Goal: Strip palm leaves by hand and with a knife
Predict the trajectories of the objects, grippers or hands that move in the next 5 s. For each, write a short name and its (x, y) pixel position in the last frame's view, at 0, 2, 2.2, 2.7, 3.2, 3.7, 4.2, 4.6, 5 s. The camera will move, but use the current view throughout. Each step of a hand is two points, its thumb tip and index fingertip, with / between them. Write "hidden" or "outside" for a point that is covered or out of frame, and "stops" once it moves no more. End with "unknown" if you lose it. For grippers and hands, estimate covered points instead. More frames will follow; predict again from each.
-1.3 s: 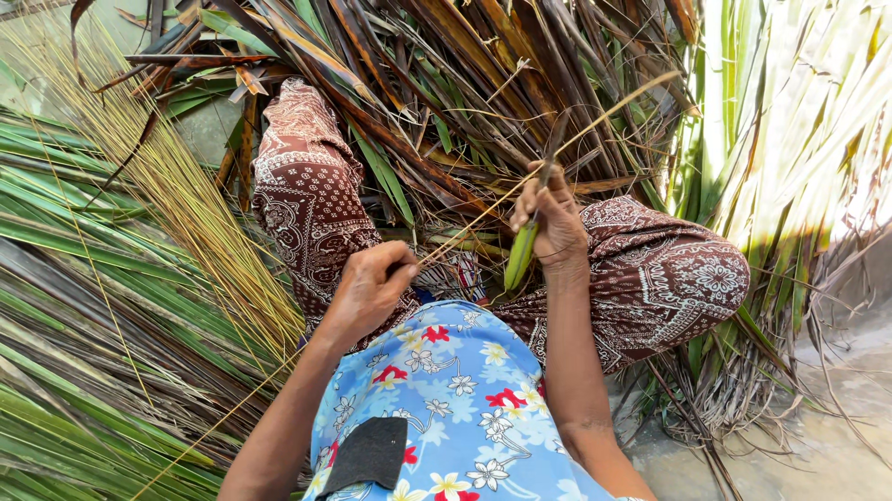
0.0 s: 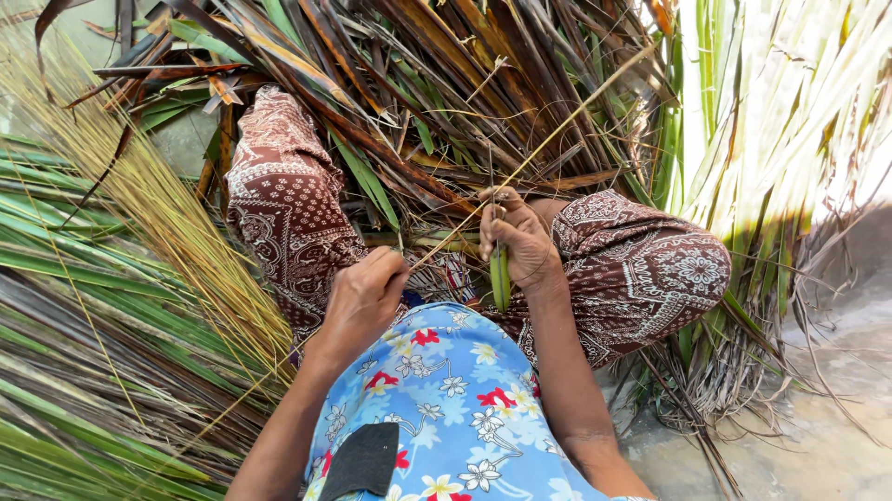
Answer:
knife with green handle: (496, 237) (491, 97) (497, 98) (519, 103) (516, 92) (519, 105) (506, 172) (475, 206) (480, 203)
palm leaf with yellow midrib: hidden (401, 33) (401, 33) (401, 33) (453, 41) (438, 29) (409, 125) (427, 122) (429, 140)
right hand: (487, 225)/(481, 193) (507, 117)/(502, 117) (500, 123)/(511, 113) (520, 125)/(525, 120) (510, 116)/(516, 111) (523, 113)/(521, 115) (495, 160)/(505, 136) (461, 204)/(478, 147) (467, 196)/(480, 145)

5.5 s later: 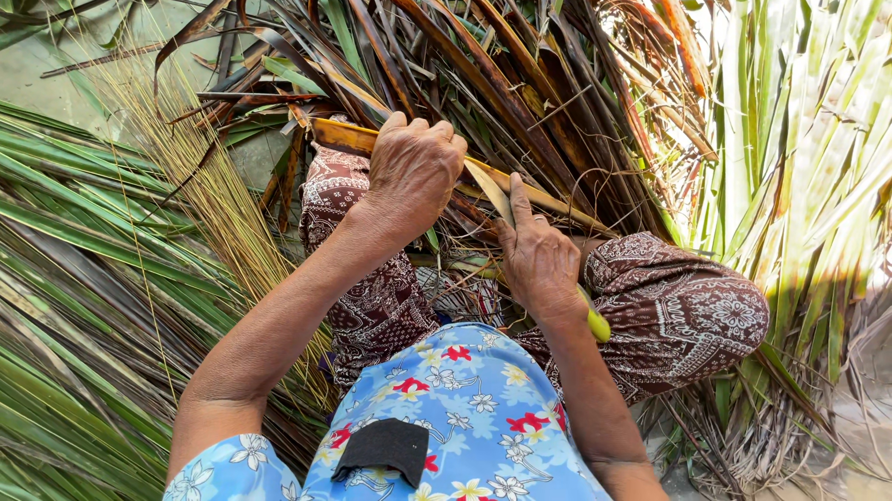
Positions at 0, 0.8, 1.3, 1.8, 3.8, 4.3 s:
knife with green handle: (521, 234) (694, 200) outside (855, 268) (797, 250) (588, 243)
palm leaf with yellow midrib: (471, 170) (504, 180) (392, 257) (144, 196) (435, 112) (491, 191)
brown palm leaf strip: hidden hidden hidden hidden (679, 45) (566, 98)
brown palm leaf strip: hidden hidden hidden hidden (753, 248) (561, 110)
left hand: (448, 162)/(452, 155) (323, 208)/(329, 213) unknown
right hand: (500, 216)/(516, 178) (665, 150)/(668, 156) (858, 129)/outside outside (817, 287)/(831, 243) (582, 184)/(566, 154)

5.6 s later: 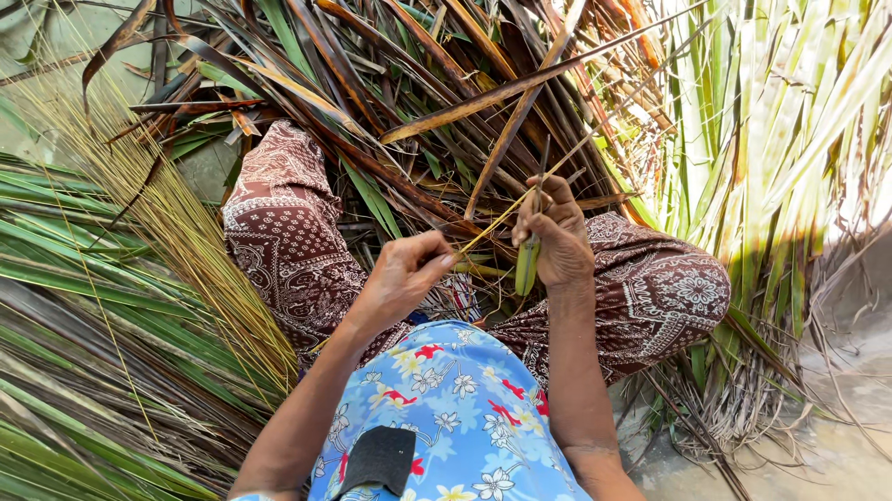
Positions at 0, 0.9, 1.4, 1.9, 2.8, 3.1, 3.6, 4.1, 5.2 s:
knife with green handle: (532, 230) (566, 152) (577, 126) (717, 92) (476, 241) (489, 226) (524, 175) (556, 141) (482, 245)
palm leaf with yellow midrib: (474, 241) (360, 266) (314, 267) (207, 218) (445, 236) (439, 245) (418, 271) (367, 311) (430, 242)
left hand: (446, 260)/(449, 273) (156, 412)/(169, 420) (85, 444)/(98, 450) (53, 428)/(65, 445) (430, 263)/(431, 269) (412, 283)/(413, 291) (351, 365)/(348, 372) (269, 409)/(265, 424) (432, 246)/(443, 241)
right hand: (529, 215)/(531, 179) (574, 129)/(571, 106) (602, 62)/(603, 51) (782, 2)/outside (467, 248)/(460, 200) (487, 226)/(480, 181) (518, 179)/(515, 142) (554, 134)/(549, 96) (479, 241)/(471, 200)

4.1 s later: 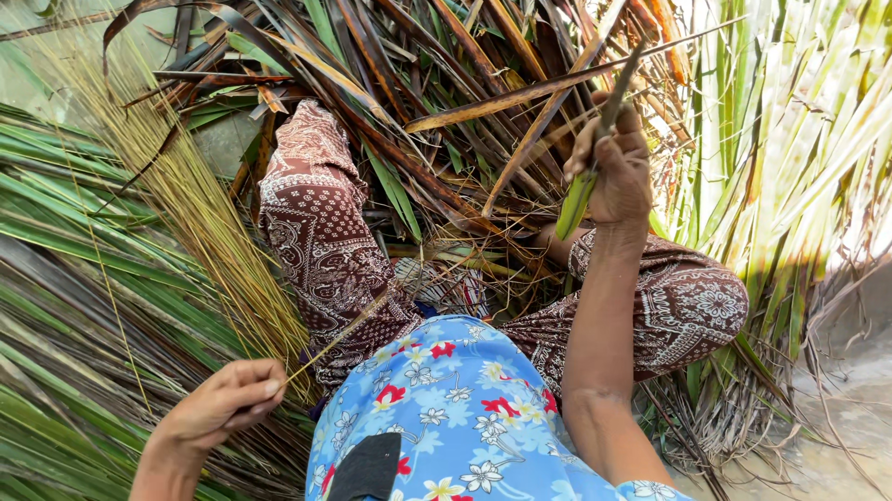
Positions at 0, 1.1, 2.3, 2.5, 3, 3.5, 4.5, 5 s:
knife with green handle: (599, 146) (512, 243) (531, 243) (527, 246) (555, 223) (571, 194) (610, 200) (497, 228)
palm leaf with yellow midrib: (383, 299) (461, 236) (489, 243) (486, 247) (467, 261) (440, 271) (411, 221) (395, 195)
left hand: (280, 389)/(275, 403) (462, 240)/(473, 236) (485, 249)/(482, 257) (476, 255)/(473, 263) (415, 310)/(413, 318) (369, 331)/(367, 340) unknown
right hand: (600, 139)/(596, 100) (511, 238)/(504, 197) (529, 232)/(532, 209) (523, 230)/(525, 207) (551, 200)/(544, 184) (572, 168)/(567, 149) (635, 162)/(607, 153) (496, 195)/(480, 178)

